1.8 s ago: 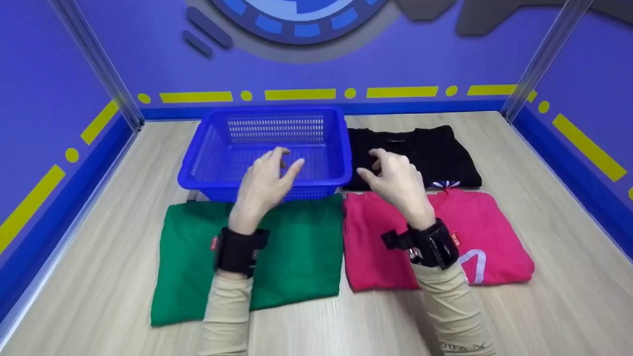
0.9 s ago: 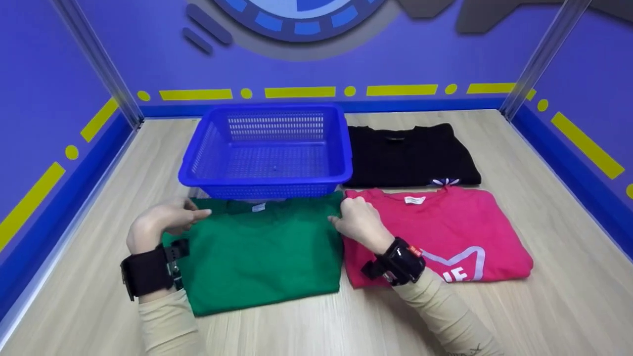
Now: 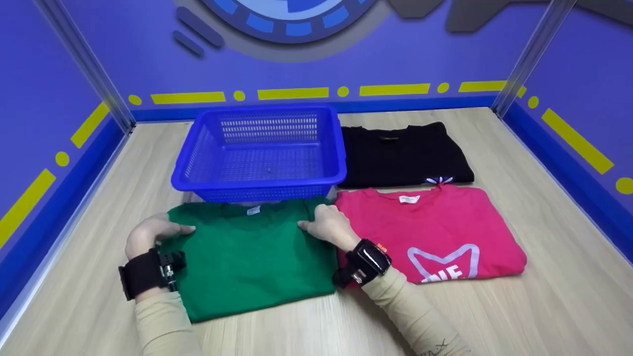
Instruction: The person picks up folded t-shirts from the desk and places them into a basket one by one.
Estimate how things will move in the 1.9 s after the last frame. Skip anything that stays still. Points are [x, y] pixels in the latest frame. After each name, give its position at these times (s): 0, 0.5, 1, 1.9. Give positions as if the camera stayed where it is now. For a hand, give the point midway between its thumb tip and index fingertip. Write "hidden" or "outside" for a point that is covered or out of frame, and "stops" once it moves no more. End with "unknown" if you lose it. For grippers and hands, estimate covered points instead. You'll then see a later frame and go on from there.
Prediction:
green t-shirt: [251, 254] [250, 257] [248, 259] [255, 200]
left hand: [191, 233] [194, 237] [188, 231] [182, 188]
right hand: [311, 228] [303, 229] [295, 230] [324, 190]

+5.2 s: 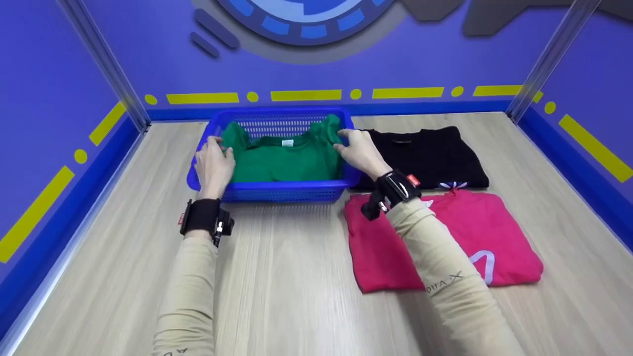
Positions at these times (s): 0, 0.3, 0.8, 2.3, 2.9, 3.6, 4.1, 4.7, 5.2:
pink t-shirt with star print: [445, 239] [445, 239] [445, 239] [445, 239] [441, 243] [439, 247] [439, 228] [416, 189] [383, 172]
left hand: [232, 147] [263, 158] [301, 179] [355, 213] [370, 229] [380, 234] [380, 212] [349, 179] [306, 157]
right hand: [339, 142] [349, 154] [367, 183] [494, 217] [479, 216] [462, 213] [477, 200] [478, 173] [458, 158]

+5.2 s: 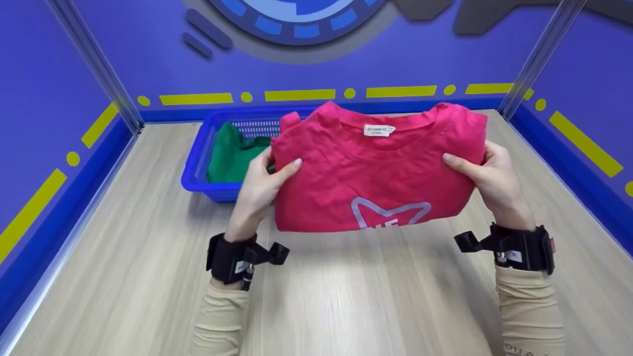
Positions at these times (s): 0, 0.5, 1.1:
pink t-shirt with star print: [376, 170] [352, 159] hidden
left hand: [301, 157] [269, 144] unknown
right hand: [450, 156] [428, 150] unknown

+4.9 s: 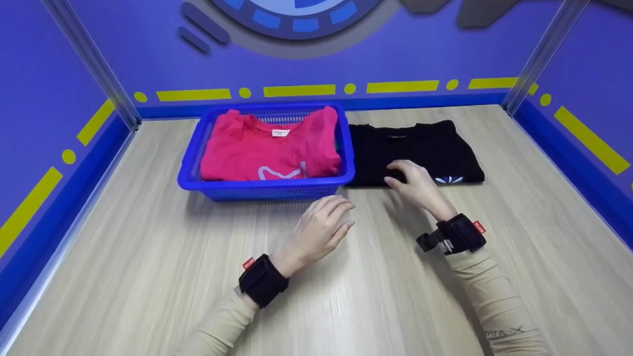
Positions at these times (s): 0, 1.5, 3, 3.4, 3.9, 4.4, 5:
black t-shirt: [414, 152] [415, 181] [413, 206] [412, 206] [410, 208] [410, 217] [410, 217]
left hand: [356, 217] [366, 218] [375, 240] [373, 230] [370, 236] [369, 246] [351, 209]
right hand: [389, 176] [411, 194] [427, 224] [433, 203] [440, 210] [440, 219] [456, 196]

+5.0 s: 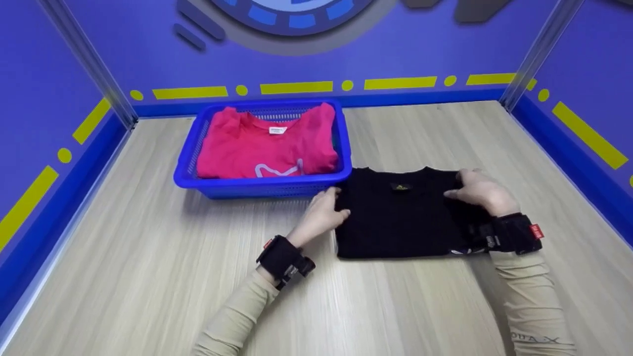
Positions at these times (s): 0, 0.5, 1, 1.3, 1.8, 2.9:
black t-shirt: [408, 214] [410, 214] [411, 216] [414, 218] [422, 222] [414, 172]
left hand: [348, 206] [343, 214] [358, 215] [364, 216] [372, 212] [344, 164]
right hand: [453, 192] [472, 199] [464, 198] [458, 191] [466, 204] [480, 165]

